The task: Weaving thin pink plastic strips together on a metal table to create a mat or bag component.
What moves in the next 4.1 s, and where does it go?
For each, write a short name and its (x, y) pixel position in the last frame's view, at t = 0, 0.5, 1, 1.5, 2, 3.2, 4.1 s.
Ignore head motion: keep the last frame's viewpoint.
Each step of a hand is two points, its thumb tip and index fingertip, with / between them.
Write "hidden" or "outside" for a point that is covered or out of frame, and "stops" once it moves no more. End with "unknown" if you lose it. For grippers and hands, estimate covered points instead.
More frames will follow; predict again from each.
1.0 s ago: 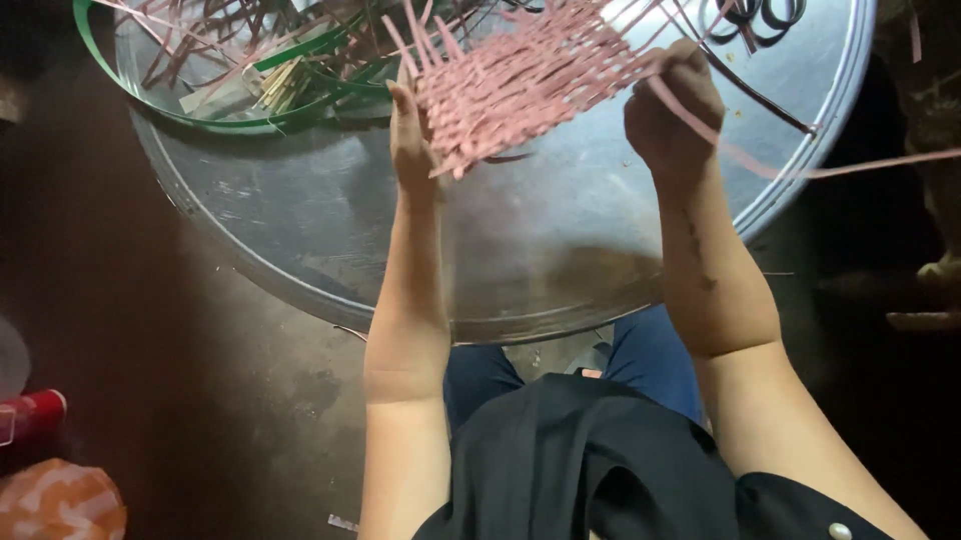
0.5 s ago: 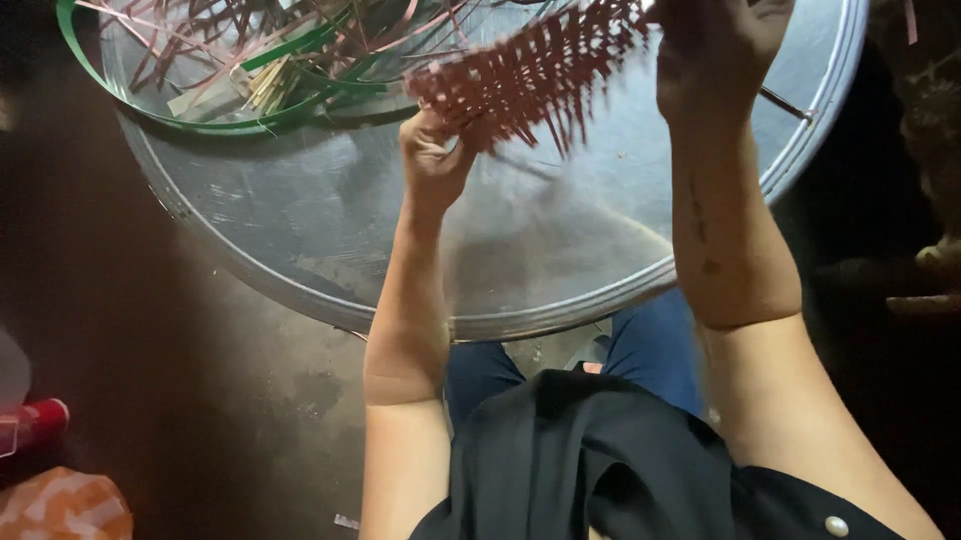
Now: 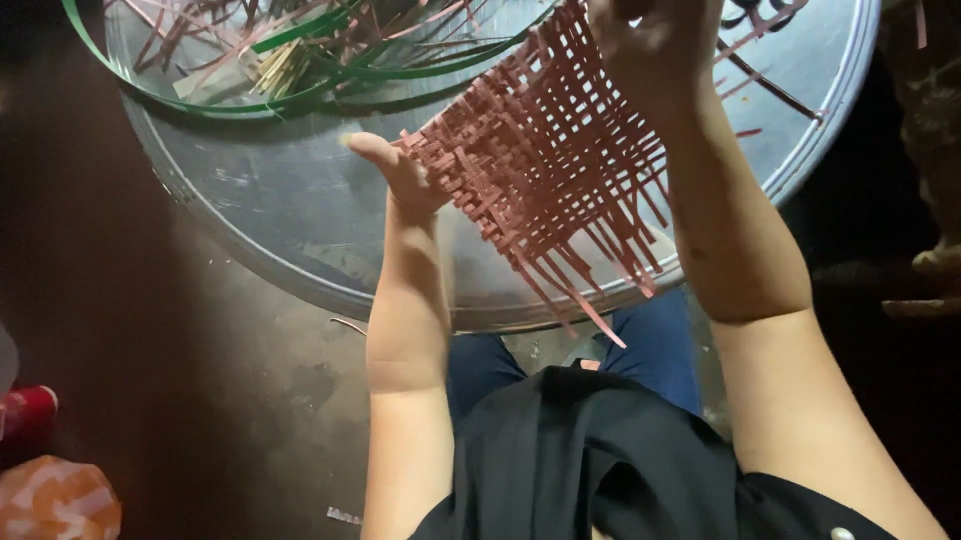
pink woven plastic mat: (533, 150) (515, 159) (508, 207) (499, 226) (496, 229) (498, 235) (501, 237)
left hand: (351, 119)/(453, 117) (455, 99)/(454, 90) (500, 125)/(492, 105) (517, 148)/(525, 148) (522, 140)/(513, 163) (498, 179)/(497, 184) (483, 181)/(505, 166)
right hand: outside/(635, 28) (582, 72)/(570, 54) (555, 111)/(550, 106) (544, 155)/(531, 140) (546, 137)/(540, 149) (529, 150)/(552, 162) (525, 161)/(527, 165)

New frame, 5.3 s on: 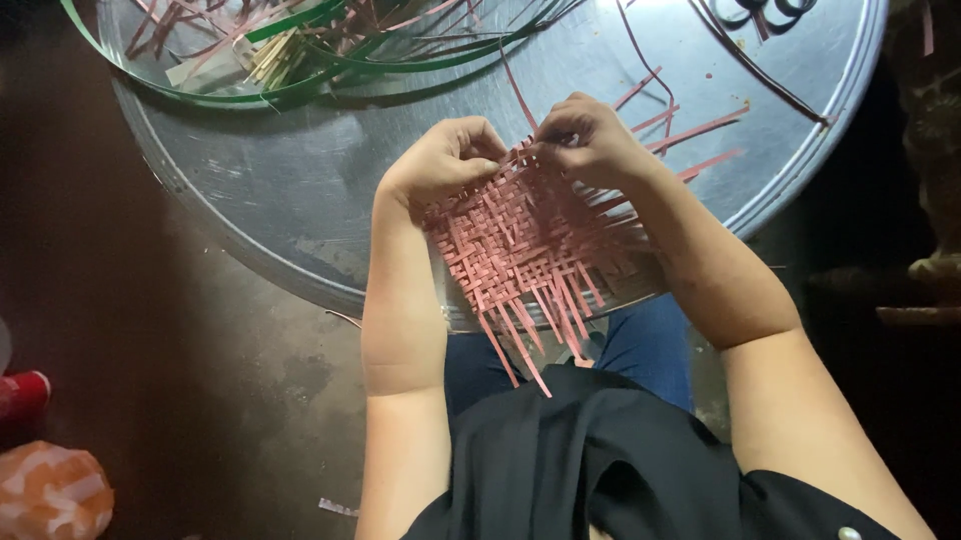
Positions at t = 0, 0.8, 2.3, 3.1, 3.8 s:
left hand: (499, 166)/(504, 161) (495, 177)/(501, 177) (518, 172)/(504, 176) (516, 173)/(506, 178) (484, 141)/(489, 144)
right hand: (531, 155)/(537, 154) (532, 145)/(545, 146) (527, 144)/(546, 150) (568, 135)/(572, 143) (555, 129)/(559, 137)

